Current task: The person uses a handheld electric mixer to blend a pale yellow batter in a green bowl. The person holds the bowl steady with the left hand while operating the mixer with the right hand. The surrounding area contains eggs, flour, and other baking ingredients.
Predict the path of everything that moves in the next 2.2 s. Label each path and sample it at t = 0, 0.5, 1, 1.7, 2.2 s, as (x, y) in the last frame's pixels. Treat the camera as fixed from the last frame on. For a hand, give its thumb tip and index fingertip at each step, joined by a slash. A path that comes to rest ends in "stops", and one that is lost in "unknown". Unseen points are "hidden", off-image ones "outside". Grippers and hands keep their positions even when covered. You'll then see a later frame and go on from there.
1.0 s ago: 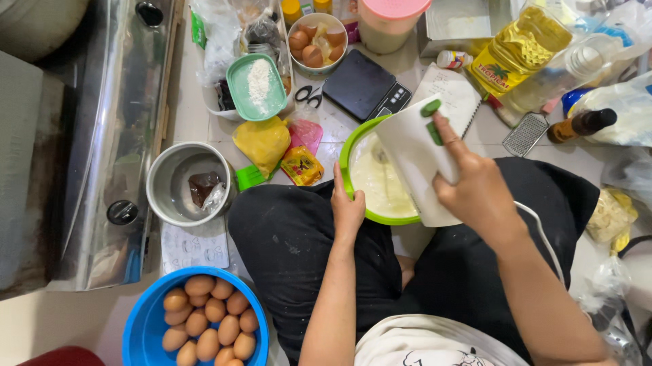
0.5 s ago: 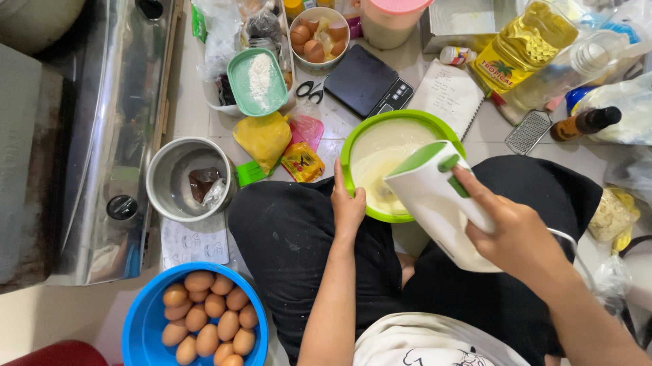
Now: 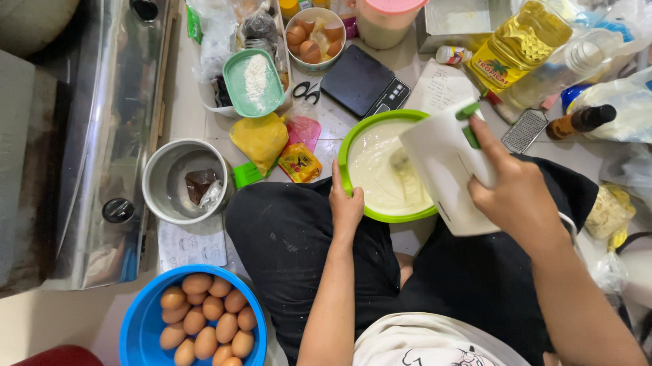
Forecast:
white and green electric hand mixer: (451, 166) (410, 137) (409, 134) (413, 138) (444, 185)
right hand: (478, 183)/(474, 116) (428, 152)/(417, 86) (430, 148)/(415, 82) (441, 157)/(422, 87) (469, 212)/(452, 148)

